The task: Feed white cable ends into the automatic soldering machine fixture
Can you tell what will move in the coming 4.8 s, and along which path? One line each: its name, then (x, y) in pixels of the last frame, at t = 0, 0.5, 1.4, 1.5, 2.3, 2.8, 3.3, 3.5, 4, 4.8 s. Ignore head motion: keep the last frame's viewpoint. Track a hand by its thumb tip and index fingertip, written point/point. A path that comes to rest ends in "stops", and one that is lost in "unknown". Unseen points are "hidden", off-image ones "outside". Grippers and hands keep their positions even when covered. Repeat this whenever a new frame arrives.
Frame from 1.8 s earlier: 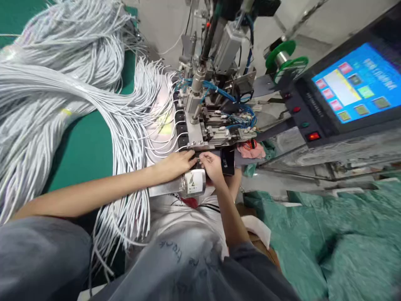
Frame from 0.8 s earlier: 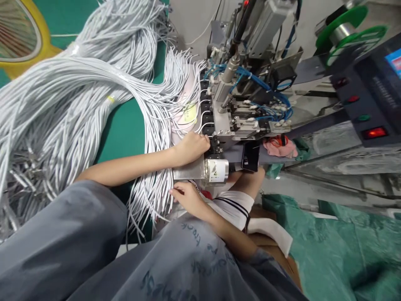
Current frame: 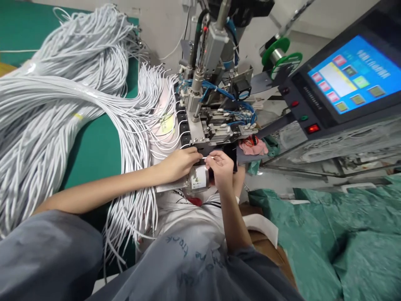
left hand: (196, 160)/(202, 160) (196, 159)/(207, 158) (199, 160)/(202, 160) (198, 160)/(201, 162) (189, 160)/(200, 155) (189, 160)/(200, 155) (189, 159)/(199, 154) (188, 159)/(199, 154) (190, 161)/(198, 157) (182, 160)/(183, 165)
right hand: (207, 156)/(210, 155) (209, 158)/(204, 159) (208, 154)/(205, 162) (207, 155)/(203, 158) (203, 157)/(203, 158) (203, 156)/(203, 158) (203, 156)/(203, 158) (203, 156)/(203, 158) (203, 153)/(203, 156) (211, 151)/(211, 157)

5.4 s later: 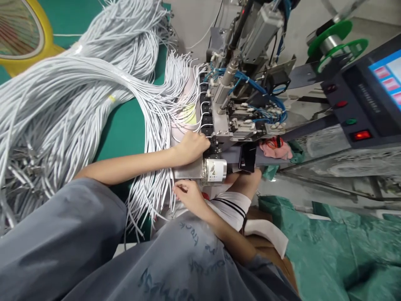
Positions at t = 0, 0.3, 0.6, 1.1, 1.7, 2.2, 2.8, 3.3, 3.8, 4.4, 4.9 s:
white cable: (179, 142) (196, 136) stops
white cable: (174, 187) (192, 184) (227, 159) (231, 155) (228, 158) (224, 156) (222, 150) stops
left hand: (201, 141)/(200, 145) (229, 173)/(233, 169) (225, 159)/(227, 162) (228, 157)/(231, 162) (225, 160)/(224, 165) (220, 157)/(221, 160) (211, 152)/(215, 152) stops
right hand: (173, 187)/(171, 191) (204, 177)/(202, 180) (229, 160)/(233, 157) (232, 155)/(231, 152) (229, 158)/(223, 164) (228, 153)/(226, 163) (225, 150)/(222, 152) (224, 150)/(223, 153) (223, 150)/(223, 153) (224, 148)/(223, 150) (222, 148)/(223, 155)

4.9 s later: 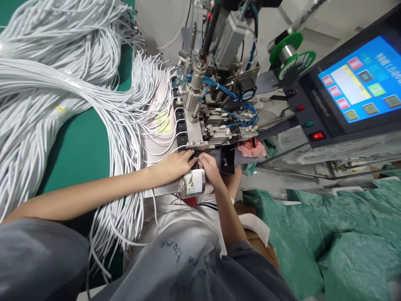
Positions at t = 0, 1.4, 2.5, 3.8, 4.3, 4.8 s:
white cable: (196, 160) (170, 141) stops
white cable: hidden (208, 188) (205, 179) (198, 158) (197, 158) (191, 159)
left hand: (185, 162)/(193, 158) (206, 188)/(206, 194) (192, 179)/(202, 178) (186, 162)/(195, 159) (186, 162)/(194, 158) (177, 160)/(176, 164)
right hand: (199, 155)/(200, 162) (217, 185)/(221, 180) (207, 178)/(207, 190) (200, 158)/(199, 159) (199, 156)/(199, 159) (207, 154)/(205, 160)

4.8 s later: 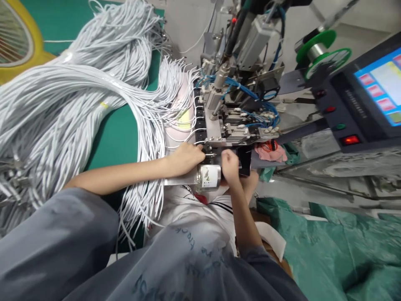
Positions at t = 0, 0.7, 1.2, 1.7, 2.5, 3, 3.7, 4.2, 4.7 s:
white cable: (209, 155) (174, 136) (192, 138) stops
white cable: hidden (159, 191) (170, 185) (218, 158) (218, 160) (218, 160) (216, 160) (213, 155) (214, 155)
left hand: (195, 155)/(194, 159) (197, 140)/(198, 145) (219, 176)/(219, 177) (216, 159)/(219, 161) (213, 160)/(219, 163) (214, 162)/(218, 166) (210, 161)/(211, 163) (201, 158)/(208, 157) (202, 158)/(212, 156)
right hand: (223, 152)/(221, 158) (156, 189)/(160, 188) unknown

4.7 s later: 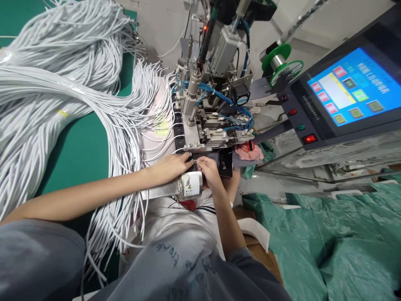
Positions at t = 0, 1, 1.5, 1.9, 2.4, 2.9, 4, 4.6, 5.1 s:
white cable: (195, 161) (194, 162) (195, 161) (194, 162) (194, 161) (146, 155) (169, 146) stops
white cable: hidden hidden hidden hidden hidden hidden (150, 199) (196, 163) (198, 169)
left hand: (183, 164)/(193, 161) (183, 165)/(193, 161) (183, 165)/(193, 161) (183, 165)/(193, 161) (182, 165)/(189, 162) (170, 154)/(173, 154) (199, 180)/(201, 179) (194, 163)/(197, 167) (193, 167)/(197, 172)
right hand: (196, 161)/(197, 163) (197, 161)/(197, 162) (200, 163)/(196, 160) (200, 161)/(198, 160) (195, 159)/(197, 165) (182, 183)/(178, 187) (179, 185)/(182, 189) (201, 162)/(199, 160) (198, 166)/(195, 169)

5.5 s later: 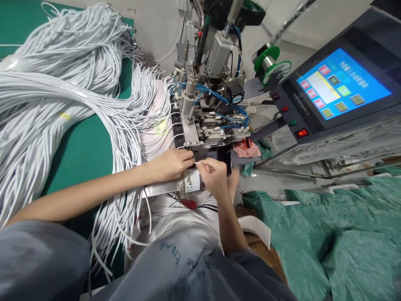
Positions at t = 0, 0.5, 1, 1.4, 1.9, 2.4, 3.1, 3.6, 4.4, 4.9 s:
white cable: (195, 163) (197, 158) (195, 158) (194, 157) (194, 157) (187, 158) (167, 148) stops
white cable: hidden hidden hidden hidden hidden hidden (174, 190) (201, 163) (199, 165) (197, 166)
left hand: (187, 164)/(192, 165) (187, 162)/(190, 164) (184, 161)/(193, 159) (184, 162)/(192, 159) (184, 162)/(191, 159) (177, 161)/(177, 165) (197, 171)/(196, 170) (197, 164)/(203, 164) (193, 165)/(199, 169) (193, 167)/(196, 170)
right hand: (198, 162)/(200, 174) (203, 159)/(199, 161) (197, 157)/(197, 160) (196, 158)/(196, 160) (196, 155)/(197, 158) (202, 153)/(203, 159) (179, 182)/(183, 192) (203, 163)/(206, 161) (201, 164)/(201, 169) (201, 164)/(201, 171)

